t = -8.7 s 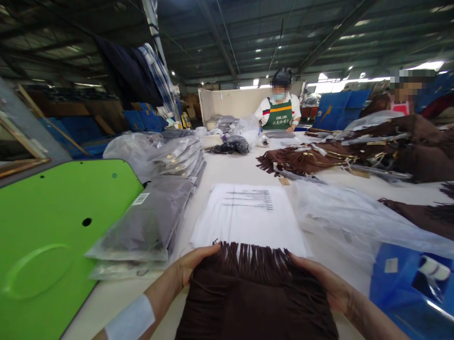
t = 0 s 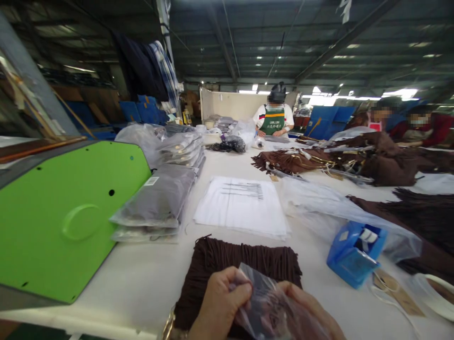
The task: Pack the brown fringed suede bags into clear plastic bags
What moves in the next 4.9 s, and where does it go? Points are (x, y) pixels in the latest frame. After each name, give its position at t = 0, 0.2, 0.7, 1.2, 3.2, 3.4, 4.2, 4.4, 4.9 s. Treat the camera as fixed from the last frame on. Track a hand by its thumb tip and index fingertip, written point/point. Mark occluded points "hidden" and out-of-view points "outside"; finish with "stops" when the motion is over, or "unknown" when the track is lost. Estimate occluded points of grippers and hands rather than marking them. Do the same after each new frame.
small clear plastic bag: (268, 307) (257, 305) (250, 272) (250, 275) (242, 273) (242, 274) (248, 270) stops
plastic-wrapped strap: hidden hidden hidden hidden outside outside (243, 275) (246, 276) (241, 288)
left hand: (255, 285)/(249, 290) (238, 283)/(236, 291) (223, 259)/(223, 266) (255, 299)/(259, 262) outside outside (222, 291)/(231, 278) (223, 296)/(233, 278) (231, 304)/(234, 281)

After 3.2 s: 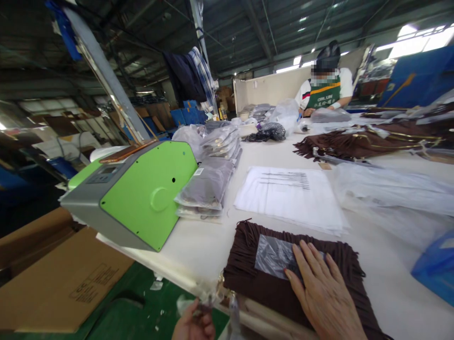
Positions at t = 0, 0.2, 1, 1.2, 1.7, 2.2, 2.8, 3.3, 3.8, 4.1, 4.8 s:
plastic-wrapped strap: (199, 307) (155, 278) (284, 259) (287, 261) (282, 270) (277, 275) (273, 276) (273, 276) (274, 277) (274, 275) (280, 276)
left hand: (203, 297)/(202, 308) (188, 286)/(185, 285) (263, 268)/(272, 260) (264, 273)/(274, 261) (272, 282)/(274, 264) (240, 244)/(245, 237) (226, 299)/(224, 294) (216, 297)/(221, 310) (186, 272)/(188, 283) (223, 253)/(228, 254) (251, 263)/(258, 256)
right hand: (290, 274)/(292, 250) (288, 273)/(293, 248) (299, 274)/(317, 246) (308, 277)/(304, 247) (301, 279)/(289, 269) (304, 287)/(288, 268) (299, 292)/(289, 269) (298, 293)/(289, 268) (298, 294)/(289, 270) (300, 292)/(290, 269) (301, 288)/(289, 267)

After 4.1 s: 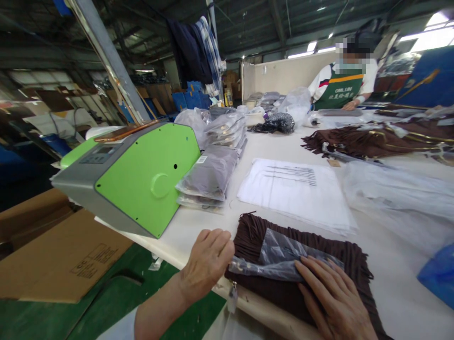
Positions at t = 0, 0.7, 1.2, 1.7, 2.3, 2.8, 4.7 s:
brown paper hang tag: hidden (253, 231) (265, 243) (279, 255) (271, 253) stops
left hand: (227, 246)/(232, 248) (257, 259)/(264, 251) (269, 273)/(283, 275) (266, 254)/(287, 247) (212, 242)/(217, 233) (222, 238)/(226, 242) (250, 201)/(256, 195)
right hand: (305, 290)/(296, 266) (306, 286)/(295, 265) (306, 287)/(296, 265) (306, 286)/(295, 264) (304, 286)/(295, 265) (306, 289)/(296, 267) (333, 268)/(325, 244)

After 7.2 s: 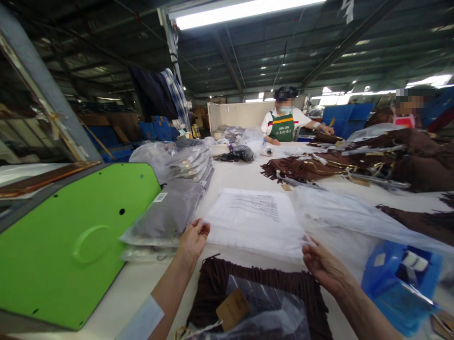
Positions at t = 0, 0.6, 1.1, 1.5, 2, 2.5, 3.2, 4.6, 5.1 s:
brown fringed suede bag: (257, 307) (257, 307) (256, 314) (254, 314) (249, 326) (256, 333) (264, 327) (257, 313) (263, 314)
small clear plastic bag: (262, 297) (262, 297) (262, 297) (262, 297) (266, 310) (267, 323) (275, 322) (277, 330) (280, 329)
brown paper hang tag: (233, 309) (233, 309) (233, 309) (233, 309) (230, 320) (228, 334) (234, 306) (233, 327) (236, 321)
large clear printed plastic bag: (252, 222) (256, 226) (253, 228) (251, 229) (248, 234) (250, 244) (257, 238) (264, 256) (267, 256)
right hand: (304, 242)/(307, 238) (309, 264)/(310, 275) (313, 272)/(311, 285) (309, 268)/(306, 281) (304, 270)/(303, 284) (309, 278)/(304, 287) (323, 291)/(315, 300) unknown

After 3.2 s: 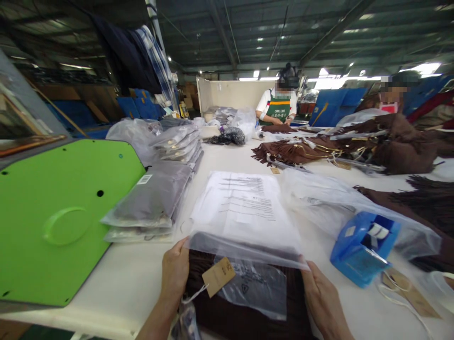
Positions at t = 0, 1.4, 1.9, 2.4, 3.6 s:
brown fringed suede bag: (246, 291) (240, 283) (246, 282) (248, 279) (246, 285)
plastic-wrapped strap: (187, 323) (187, 323) (187, 323) (187, 323) (252, 312)
brown paper hang tag: (219, 276) (217, 293) (221, 288) (221, 281) (225, 273)
large clear printed plastic bag: (243, 217) (249, 232) (252, 233) (245, 237) (241, 238)
left hand: (189, 240)/(193, 238) (190, 248)/(189, 249) (190, 248)/(188, 247) (177, 264)/(183, 260) (232, 324)/(247, 307)

